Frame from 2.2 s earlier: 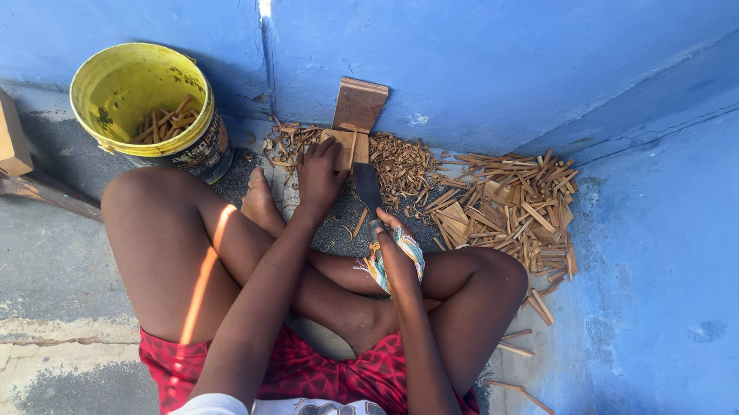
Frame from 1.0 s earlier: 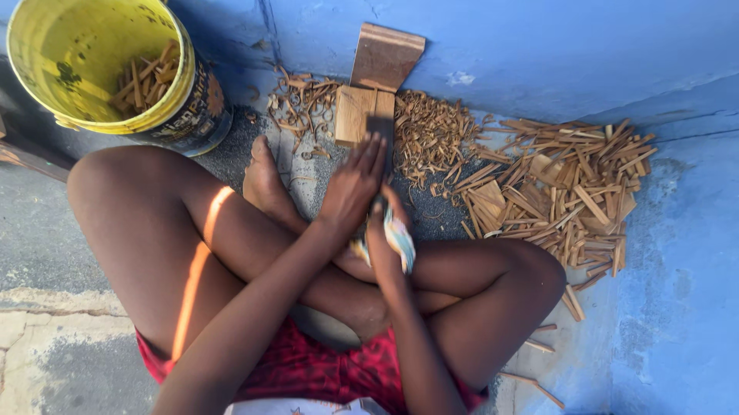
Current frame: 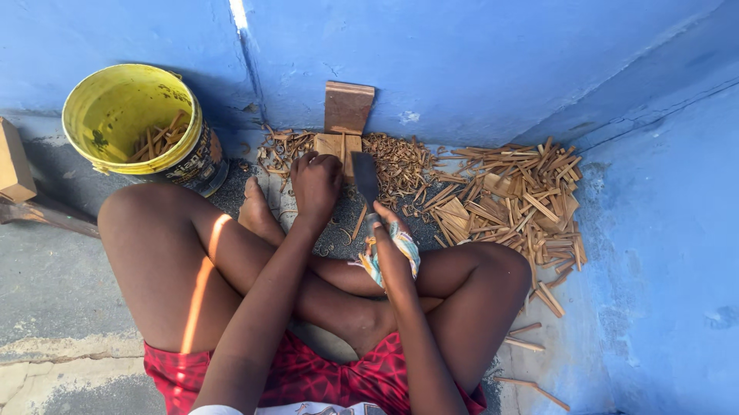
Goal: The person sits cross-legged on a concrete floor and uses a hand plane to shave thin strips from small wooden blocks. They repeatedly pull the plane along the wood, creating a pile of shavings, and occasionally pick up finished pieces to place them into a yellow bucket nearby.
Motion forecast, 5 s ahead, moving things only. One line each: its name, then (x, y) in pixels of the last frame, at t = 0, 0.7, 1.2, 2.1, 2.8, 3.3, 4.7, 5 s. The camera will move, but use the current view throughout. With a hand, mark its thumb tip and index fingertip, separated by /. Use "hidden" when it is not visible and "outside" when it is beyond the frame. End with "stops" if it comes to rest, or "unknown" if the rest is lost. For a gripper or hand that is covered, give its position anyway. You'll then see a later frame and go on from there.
wide flat chisel with dark blade: (369, 194) (354, 204) (353, 207) (356, 178) (407, 186) (383, 181) (352, 187) (355, 185)
left hand: (339, 171)/(338, 168) (332, 174)/(314, 150) (338, 206)/(344, 175) (352, 193)/(356, 149) (329, 160)/(328, 149) (210, 122)/(184, 103) (454, 193)/(457, 183) (450, 190)/(456, 185)
right hand: (375, 222)/(375, 203) (364, 231)/(362, 210) (360, 231)/(356, 213) (364, 202)/(363, 187) (413, 213)/(413, 194) (386, 208)/(387, 191) (345, 228)/(348, 209) (350, 237)/(354, 216)

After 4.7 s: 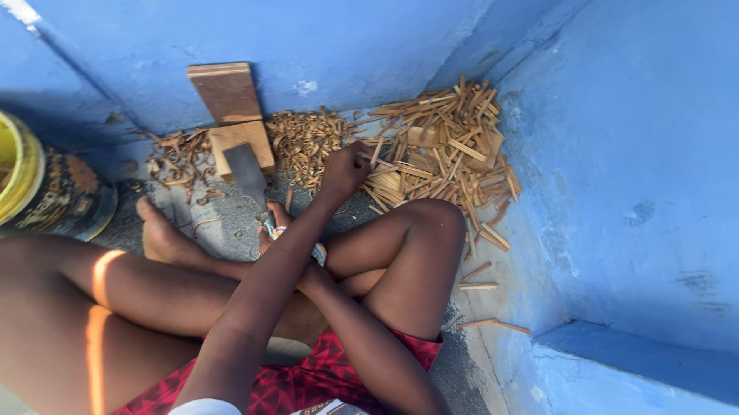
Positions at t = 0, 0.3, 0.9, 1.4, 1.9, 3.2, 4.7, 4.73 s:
wide flat chisel with dark blade: (255, 189) (259, 186) (274, 204) (301, 193) (291, 195) (269, 207) (316, 179) (312, 180)
thin wooden stick: (376, 152) (373, 151) (225, 150) (217, 156) (232, 156) (232, 156) (248, 157) (249, 156)
left hand: (367, 167)/(368, 155) (362, 165)/(367, 157) (232, 160)/(229, 132) (233, 179)/(228, 152) (236, 181)/(218, 145) (251, 201)/(250, 168) (247, 178)/(246, 165) (247, 178)/(246, 167)
right hand: (261, 236)/(259, 215) (270, 243)/(268, 220) (274, 235)/(278, 210) (299, 224)/(307, 204) (293, 224)/(297, 205) (281, 233)/(278, 212) (319, 206)/(322, 185) (316, 207)/(318, 185)

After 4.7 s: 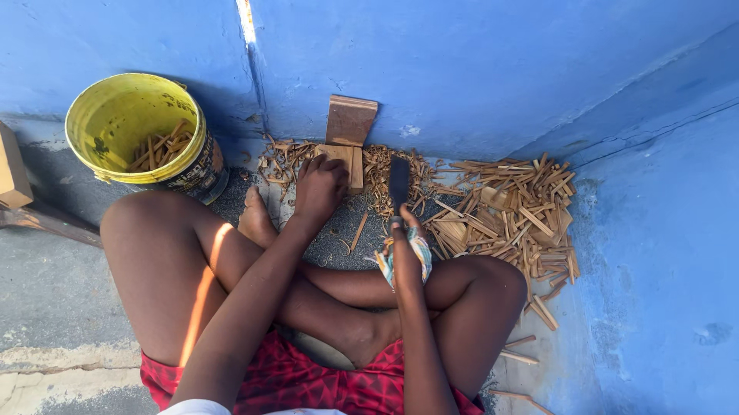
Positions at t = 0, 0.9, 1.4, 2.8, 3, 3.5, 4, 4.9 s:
wide flat chisel with dark blade: (398, 199) (363, 215) (361, 218) (361, 199) (396, 197) (389, 193) (375, 214) (361, 214)
left hand: (343, 182)/(345, 173) (342, 184)/(324, 149) (343, 184)/(325, 150) (360, 199)/(369, 168) (365, 214)/(371, 182) (349, 185)/(349, 170) (344, 183)/(339, 174) (347, 185)/(334, 147)
right hand: (395, 224)/(401, 206) (368, 240)/(367, 222) (365, 239)/(364, 222) (360, 222)/(364, 210) (389, 212)/(393, 200) (390, 216)/(392, 198) (379, 236)/(380, 218) (369, 241)/(369, 222)

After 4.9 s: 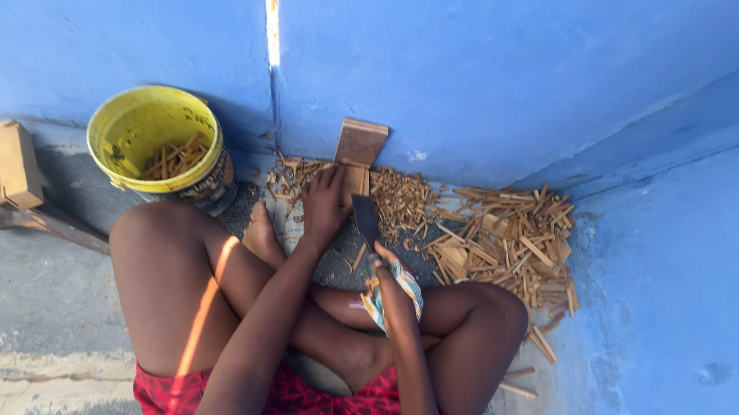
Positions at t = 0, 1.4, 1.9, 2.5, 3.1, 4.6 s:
wide flat chisel with dark blade: (369, 234) (368, 232) (362, 233) (390, 217) (385, 229) (364, 207)
left hand: (355, 204)/(344, 166) (354, 234)/(366, 205) (358, 229)/(367, 198) (346, 211)/(352, 186) (354, 203)/(355, 190) (347, 205)/(343, 203)
right hand: (377, 261)/(376, 242) (374, 258)/(373, 240) (358, 260)/(362, 241) (386, 236)/(390, 222) (388, 251)/(391, 233) (362, 226)/(365, 212)

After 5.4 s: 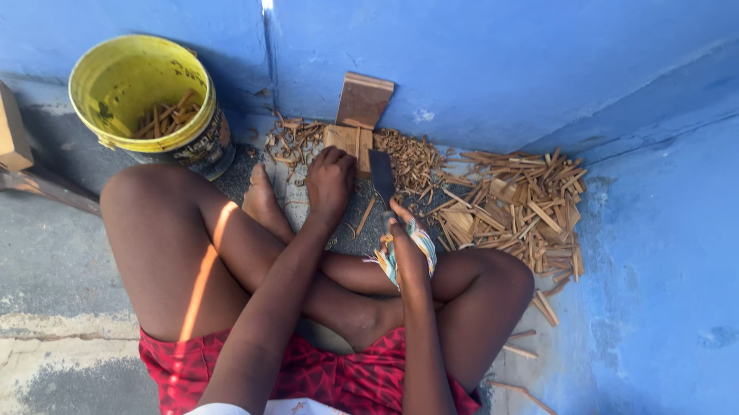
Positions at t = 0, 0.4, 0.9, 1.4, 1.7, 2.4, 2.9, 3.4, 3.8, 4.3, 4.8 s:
wide flat chisel with dark blade: (387, 194) (375, 200) (371, 191) (369, 188) (363, 174) (375, 176) (373, 178) (368, 170) (396, 194) (376, 196) (366, 196)
thin wooden stick: (358, 145) (362, 146) (367, 139) (367, 138) (367, 137) (367, 134) (367, 133) (366, 140) (365, 147) stops
right hand: (391, 219)/(392, 200) (383, 228)/(381, 208) (378, 220)/(378, 199) (373, 215)/(374, 196) (366, 191)/(368, 175) (381, 202)/(377, 187) (382, 203)/(379, 185) (373, 193)/(373, 176) (399, 218)/(401, 202) (386, 224)/(382, 205) (373, 224)/(372, 205)

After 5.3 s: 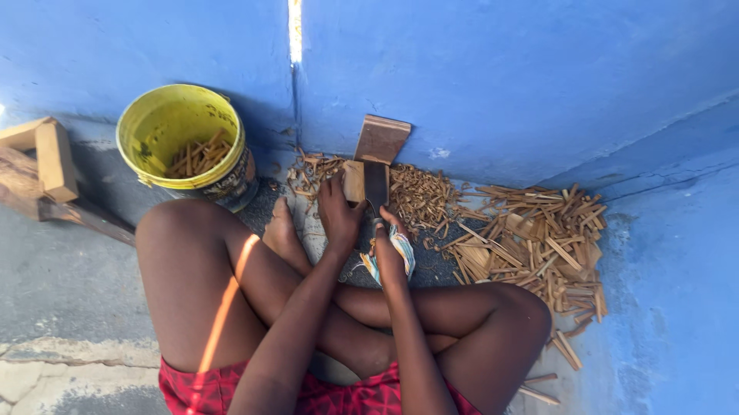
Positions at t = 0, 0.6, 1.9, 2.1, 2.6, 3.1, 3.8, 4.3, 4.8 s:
wide flat chisel with dark blade: (376, 204) (427, 224) (384, 224) (383, 228) (381, 214) (375, 224) (368, 217) (365, 207) (370, 207)
thin wooden stick: hidden hidden hidden hidden hidden (490, 197) (514, 196) (513, 197) (546, 214)
left hand: (366, 202)/(343, 169) (356, 174)/(359, 168) (212, 149)/(196, 136) (329, 183)/(328, 155) (475, 229)/(479, 223) (475, 207)/(485, 196) (503, 206)/(506, 197) (500, 199)/(502, 194) (541, 219)/(556, 189)
right hand: (379, 225)/(380, 209) (425, 248)/(430, 232) (375, 260)/(388, 235) (372, 261)/(390, 230) (367, 263)/(382, 233) (370, 260)/(382, 230) (365, 262)/(375, 234) (369, 261)/(378, 233) (371, 255)/(381, 229)

